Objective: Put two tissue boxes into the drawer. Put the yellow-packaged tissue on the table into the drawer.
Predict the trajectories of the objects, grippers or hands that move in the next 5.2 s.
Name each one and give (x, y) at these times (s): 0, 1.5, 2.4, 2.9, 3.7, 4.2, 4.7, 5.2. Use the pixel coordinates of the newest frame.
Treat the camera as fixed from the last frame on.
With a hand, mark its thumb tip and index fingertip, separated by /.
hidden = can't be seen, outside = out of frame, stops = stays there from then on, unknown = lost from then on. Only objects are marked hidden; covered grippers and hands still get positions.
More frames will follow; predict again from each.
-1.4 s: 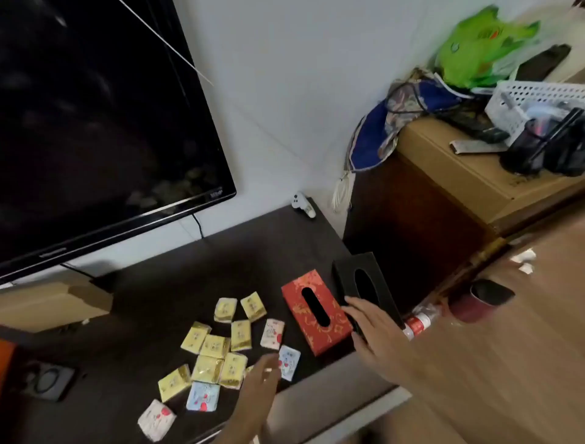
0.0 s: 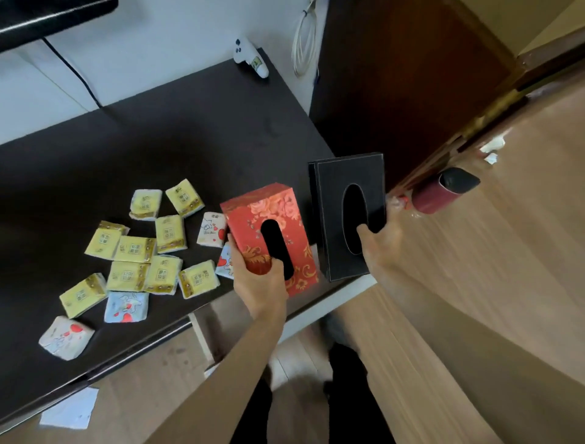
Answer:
red patterned tissue box: (271, 240) (315, 332) (314, 331) (320, 325) (321, 279) (332, 269) stops
black tissue box: (350, 216) (348, 287) (345, 285) (359, 276) (364, 215) (364, 206) stops
left hand: (276, 255)/(233, 236) (319, 347)/(301, 331) (310, 321)/(287, 291) (313, 308)/(303, 306) (315, 316)/(309, 303) (260, 344)/(265, 340) (129, 311)/(122, 292) (148, 277)/(130, 273)
right hand: (362, 228)/(370, 203) (370, 304)/(380, 280) (373, 313)/(381, 286) (355, 280)/(343, 251) (356, 285)/(344, 265) (304, 294)/(295, 298) (179, 257)/(169, 263) (175, 247)/(160, 238)

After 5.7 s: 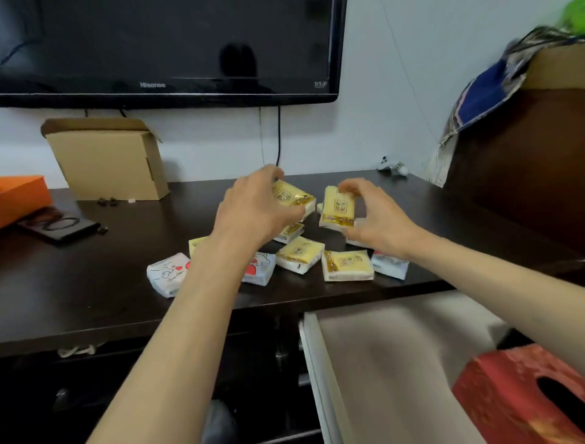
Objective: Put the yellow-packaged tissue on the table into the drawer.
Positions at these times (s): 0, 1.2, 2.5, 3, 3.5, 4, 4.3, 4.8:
yellow tissue pack: (292, 197) (375, 383) (386, 379) stops
yellow tissue pack: (338, 208) (421, 374) stops
yellow tissue pack: (257, 221) (257, 221) (257, 221) (257, 221) (256, 223) (278, 205) (356, 232) (464, 345)
yellow tissue pack: (291, 231) (291, 231) (291, 231) (291, 231) (278, 229) (333, 208) (458, 231) (535, 337)
left hand: (303, 208)/(284, 172) (380, 411)/(366, 367) (404, 388)/(383, 351) (271, 232)/(276, 225) (265, 231)/(261, 216) (272, 227)/(270, 173) (359, 261)/(362, 195) (512, 394)/(478, 316)
right hand: (343, 232)/(340, 187) (441, 405)/(403, 347) (423, 391)/(404, 331) (356, 233)/(348, 237) (274, 232)/(280, 212) (335, 232)/(336, 188) (450, 242)/(475, 202) (528, 358)/(509, 304)

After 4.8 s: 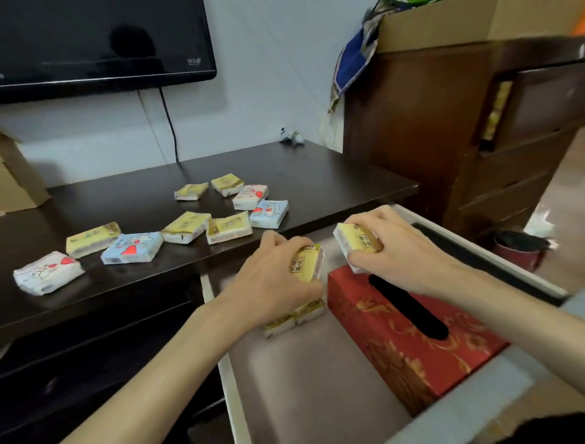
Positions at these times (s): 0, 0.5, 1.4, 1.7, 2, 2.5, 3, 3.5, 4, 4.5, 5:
yellow tissue pack: (306, 263) (362, 280) (307, 301) (292, 348) (299, 351) (295, 358) (308, 354) stops
yellow tissue pack: (358, 244) (428, 269) (364, 264) (328, 311) (326, 320) (332, 337) (340, 336) (342, 339) (339, 330) stops
yellow tissue pack: (186, 227) (186, 227) (186, 227) (186, 227) (186, 227) (186, 227) (186, 227) (186, 227) (186, 227) (195, 219) (181, 216)
yellow tissue pack: (228, 184) (228, 184) (228, 184) (228, 184) (228, 184) (228, 184) (228, 184) (228, 184) (228, 184) (223, 185) (216, 175)
left hand: (329, 285)/(318, 239) (346, 282)/(383, 244) (331, 328)/(312, 295) (313, 382)/(293, 325) (315, 372)/(291, 326) (293, 356)/(280, 299) (308, 363)/(287, 333) (309, 356)/(295, 315) (221, 235)/(221, 221) (200, 232)/(194, 214) (199, 206)/(176, 221)
right hand: (347, 259)/(342, 226) (414, 274)/(410, 244) (378, 302)/(353, 244) (335, 341)/(306, 288) (328, 349)/(303, 294) (318, 338)/(293, 290) (324, 342)/(314, 310) (322, 339)/(303, 301) (258, 223)/(249, 221) (221, 184)/(228, 182) (210, 179)/(219, 166)

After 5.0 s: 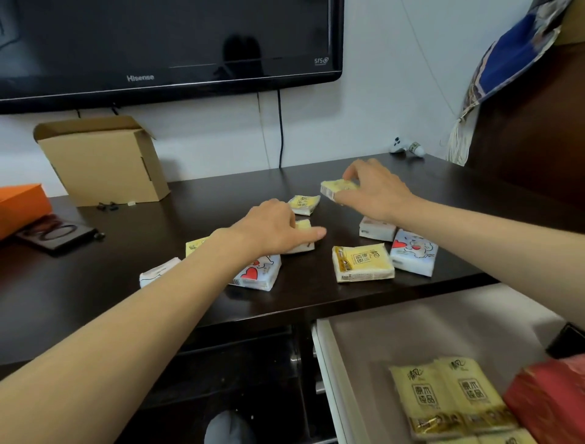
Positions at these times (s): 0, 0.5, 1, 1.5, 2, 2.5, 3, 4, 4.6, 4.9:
yellow tissue pack: (300, 235) (300, 235) (290, 235) (292, 230) (313, 215) (446, 362) outside outside outside outside
yellow tissue pack: (338, 189) (334, 221) (337, 210) (326, 227) (360, 211) (554, 364) outside outside outside outside
left hand: (323, 228)/(290, 239) (319, 234)/(289, 230) (266, 233)/(291, 238) (304, 231)/(272, 225) (328, 237)/(305, 178) (484, 391)/(438, 295) outside outside outside outside
right hand: (334, 194)/(343, 179) (325, 227)/(334, 214) (326, 219)/(339, 208) (336, 240)/(328, 230) (363, 244)/(350, 184) (546, 416)/(502, 294) outside outside outside/(492, 418) outside/(487, 422)

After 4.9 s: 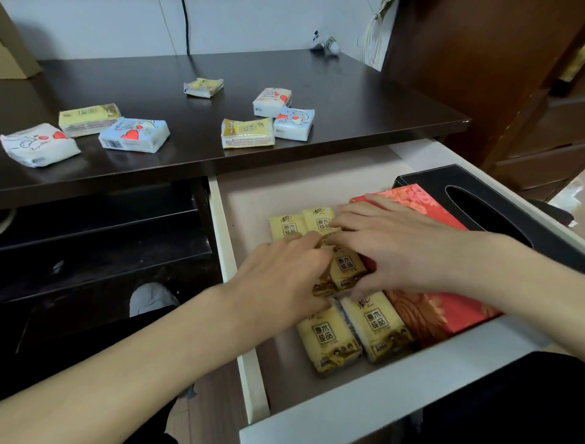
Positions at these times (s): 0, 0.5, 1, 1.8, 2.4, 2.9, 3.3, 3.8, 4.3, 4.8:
yellow tissue pack: (327, 336) (334, 338) (336, 345) hidden hidden hidden hidden (335, 340) stops
yellow tissue pack: (90, 119) (90, 119) (90, 119) (102, 119) (134, 110) (166, 111) (192, 90) (283, 174) (276, 195) (278, 188)
yellow tissue pack: (248, 132) (248, 132) (248, 132) (210, 126) (205, 110) (209, 103) (255, 102) (336, 176) (334, 194) (328, 201)
left hand: (336, 297)/(324, 268) (324, 331)/(313, 248) (333, 308)/(314, 251) (78, 107)/(87, 97) (142, 87)/(115, 105) (157, 119)/(152, 91) (190, 105)/(181, 71) (292, 201)/(294, 123) (311, 205)/(264, 200) (295, 173)/(268, 177)
right hand: (340, 296)/(323, 235) (347, 285)/(336, 247) (331, 251)/(323, 226) (199, 127)/(204, 128) (207, 130)/(204, 122) (207, 125)/(198, 87) (249, 133)/(244, 83) (324, 205)/(319, 143) (324, 223)/(321, 169) (326, 227)/(311, 181)

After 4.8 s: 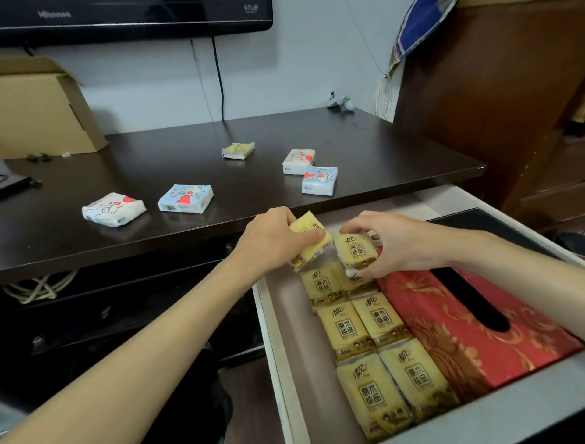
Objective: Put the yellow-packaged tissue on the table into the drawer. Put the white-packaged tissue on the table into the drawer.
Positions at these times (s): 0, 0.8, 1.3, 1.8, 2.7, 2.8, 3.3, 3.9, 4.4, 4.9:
yellow tissue pack: (308, 239) (325, 273) (324, 282) stops
yellow tissue pack: (356, 250) (358, 273) stops
yellow tissue pack: (239, 150) (239, 150) (239, 150) (239, 150) (232, 149) (233, 151) (231, 176) (240, 187) (243, 186) (235, 184)
white tissue pack with red hearts: (113, 209) (113, 209) (113, 209) (113, 209) (115, 199) (114, 200) (118, 202) (117, 204) (113, 201) (119, 196)
left hand: (324, 227)/(299, 230) (322, 255)/(319, 262) (324, 259)/(308, 262) (328, 254)/(315, 253) (141, 209)/(120, 190) (141, 218)/(118, 201) (140, 214)/(120, 199) (135, 223)/(108, 195) (118, 208)/(123, 196) (137, 204)/(110, 188)
right hand: (355, 275)/(338, 232) (355, 268)/(339, 251) (351, 274)/(340, 253) (351, 248)/(341, 238) (230, 156)/(236, 145) (229, 160)/(239, 152) (229, 188)/(235, 179) (231, 199)/(240, 187) (239, 201)/(233, 169) (231, 198)/(225, 166)

